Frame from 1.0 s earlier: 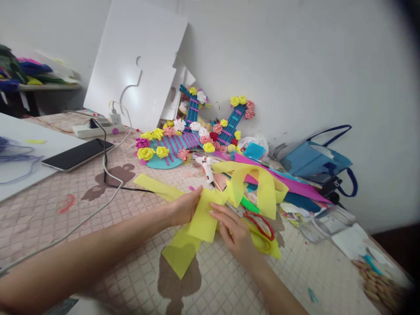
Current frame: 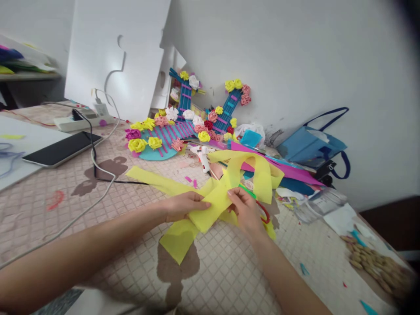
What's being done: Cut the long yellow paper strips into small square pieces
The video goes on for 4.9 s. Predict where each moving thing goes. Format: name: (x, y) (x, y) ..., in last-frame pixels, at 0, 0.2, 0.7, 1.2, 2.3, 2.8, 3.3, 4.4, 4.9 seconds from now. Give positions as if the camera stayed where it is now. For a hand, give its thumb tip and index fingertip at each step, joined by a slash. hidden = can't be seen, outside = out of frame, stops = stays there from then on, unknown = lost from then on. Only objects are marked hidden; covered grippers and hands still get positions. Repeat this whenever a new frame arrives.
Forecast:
left hand: (215, 207)/(217, 214) (215, 209)/(215, 215) (215, 209)/(217, 216) (213, 211)/(217, 214) (210, 213)/(214, 215) (207, 214)/(211, 221) (209, 223)/(210, 233) (203, 212)/(206, 218) (206, 217)/(206, 225)
right hand: (229, 193)/(229, 196) (230, 192)/(230, 195) (223, 196)/(222, 196) (220, 200)/(219, 199) (225, 195)/(224, 194) (229, 193)/(223, 194) (227, 194)/(222, 193) (232, 192)/(222, 192) (233, 192)/(227, 193)

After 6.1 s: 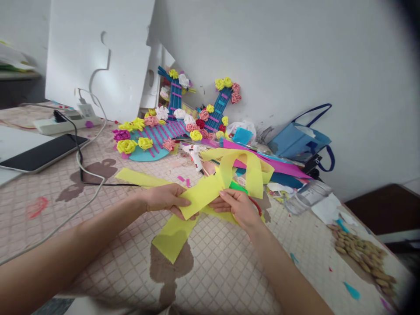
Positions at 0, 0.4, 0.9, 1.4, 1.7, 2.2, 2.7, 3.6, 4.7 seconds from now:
folded yellow paper strip: (200, 195) (201, 199) (204, 209) (201, 204) (199, 207) (195, 206) (190, 200) (177, 178) (175, 183)
scissors with red and yellow handles: (253, 205) (253, 205) (253, 205) (253, 205) (253, 205) (253, 205) (233, 202) (224, 194) (208, 206)
left hand: (193, 207)/(198, 213) (194, 211)/(196, 217) (197, 220)/(199, 227) (197, 194)/(201, 205) (198, 194)/(199, 209) (199, 203)/(195, 209) (196, 198)/(195, 206) (181, 174)/(184, 179) (179, 183)/(183, 187)
right hand: (221, 192)/(215, 197) (221, 192)/(214, 192) (219, 192)/(212, 191) (216, 195)/(211, 194) (215, 196)/(210, 195) (223, 190)/(220, 193) (237, 210)/(243, 204) (245, 204)/(214, 207) (229, 201)/(202, 227)

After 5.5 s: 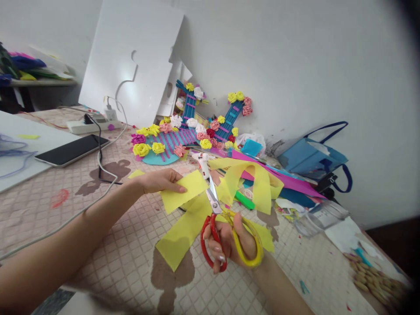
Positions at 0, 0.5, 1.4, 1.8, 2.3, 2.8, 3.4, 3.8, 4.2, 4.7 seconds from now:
folded yellow paper strip: (184, 191) (183, 191) (184, 196) (184, 195) (185, 202) (183, 201) (174, 179) stops
long yellow paper strip: (188, 226) (188, 226) (188, 226) (188, 226) (188, 226) (188, 226) (188, 226) (188, 226) (195, 222) (182, 201)
scissors with red and yellow handles: (218, 213) (218, 214) (216, 213) (215, 214) (214, 214) (216, 212) (237, 200) (241, 201) (238, 202) (230, 210)
left hand: (186, 192)/(189, 196) (185, 192)/(188, 195) (186, 200)/(190, 202) (185, 197)/(188, 200) (187, 206)/(192, 207) (183, 205)/(187, 206) (175, 169)/(177, 163) (194, 196)/(188, 198) (197, 208)/(197, 197) (191, 177)/(190, 177)
right hand: (237, 211)/(210, 234) (237, 211)/(215, 238) (233, 211)/(209, 239) (232, 212)/(213, 240) (229, 211)/(207, 240) (233, 210)/(215, 236) (249, 199)/(232, 217) (233, 206)/(238, 208) (238, 210)/(245, 209) (233, 217)/(237, 212)

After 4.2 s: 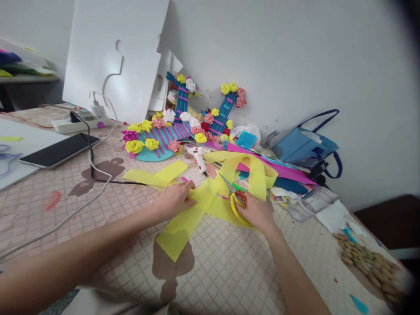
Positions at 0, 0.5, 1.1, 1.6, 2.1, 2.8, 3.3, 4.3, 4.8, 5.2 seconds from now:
long yellow paper strip: (190, 214) (174, 194) (199, 195) (208, 211) (206, 208) (203, 213) (203, 214) (209, 205) stops
scissors with red and yellow handles: (234, 193) (226, 201) (238, 206) stops
left hand: (194, 202)/(193, 191) (186, 171)/(185, 171) (198, 185)/(203, 175) (210, 201)/(210, 190) (209, 197)/(207, 185) (203, 187)/(208, 189) (212, 205)/(211, 204) (212, 212)/(212, 211) (212, 215)/(213, 211) (212, 216)/(213, 208)
right hand: (234, 201)/(241, 200) (229, 208)/(234, 203) (229, 199)/(213, 204) (217, 202)/(214, 195) (216, 203)/(215, 196) (220, 205)/(216, 203) (228, 198)/(218, 193) (214, 205)/(216, 203) stops

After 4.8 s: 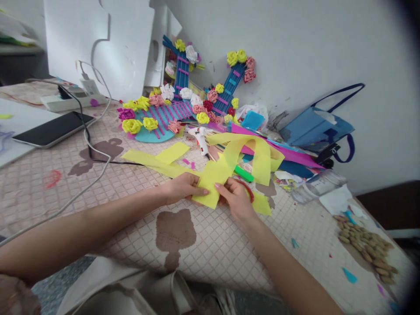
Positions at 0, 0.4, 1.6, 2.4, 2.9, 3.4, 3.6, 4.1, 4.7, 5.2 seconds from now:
long yellow paper strip: (210, 185) (210, 183) (209, 181) (210, 191) (208, 199) (207, 206) (208, 207) (207, 207) (202, 196) (200, 198)
left hand: (213, 195)/(215, 192) (214, 196)/(215, 189) (210, 194)/(212, 190) (211, 198)/(203, 202) (209, 203)/(196, 204) (207, 211)/(198, 211) (207, 213)/(199, 212) (207, 211)/(200, 213) (202, 201)/(192, 203) (198, 203)/(193, 206)
right hand: (216, 185)/(218, 187) (216, 186)/(218, 187) (211, 192)/(214, 192) (218, 185)/(213, 180) (221, 182)/(213, 183) (219, 184)/(212, 188) (218, 183)/(212, 185) stops

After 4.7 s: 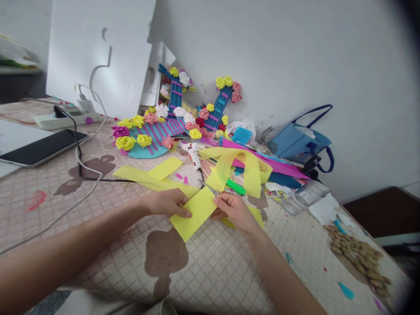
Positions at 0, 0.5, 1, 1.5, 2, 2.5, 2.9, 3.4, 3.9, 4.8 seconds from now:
long yellow paper strip: (194, 213) (192, 215) (185, 223) (183, 222) (186, 207) (186, 200) (183, 192) (176, 183) (171, 179) (175, 187)
scissors with red and yellow handles: (224, 202) (224, 202) (224, 202) (224, 202) (224, 202) (221, 199) (222, 189) (211, 195) (198, 207) (200, 207)
left hand: (194, 217)/(184, 220) (190, 220)/(185, 223) (206, 202)/(201, 201) (204, 199)/(198, 202) (200, 204)/(196, 206) (193, 201)/(191, 204) (190, 194)/(189, 195) (182, 181)/(183, 185) (179, 176)/(179, 181) (181, 189)/(180, 190)
right hand: (214, 199)/(208, 202) (214, 199)/(207, 201) (202, 205)/(200, 209) (201, 207)/(202, 213) (209, 199)/(208, 208) (224, 210)/(230, 203) (230, 199)/(231, 197) (236, 200)/(200, 214) (225, 204)/(194, 232) (225, 202)/(195, 231)

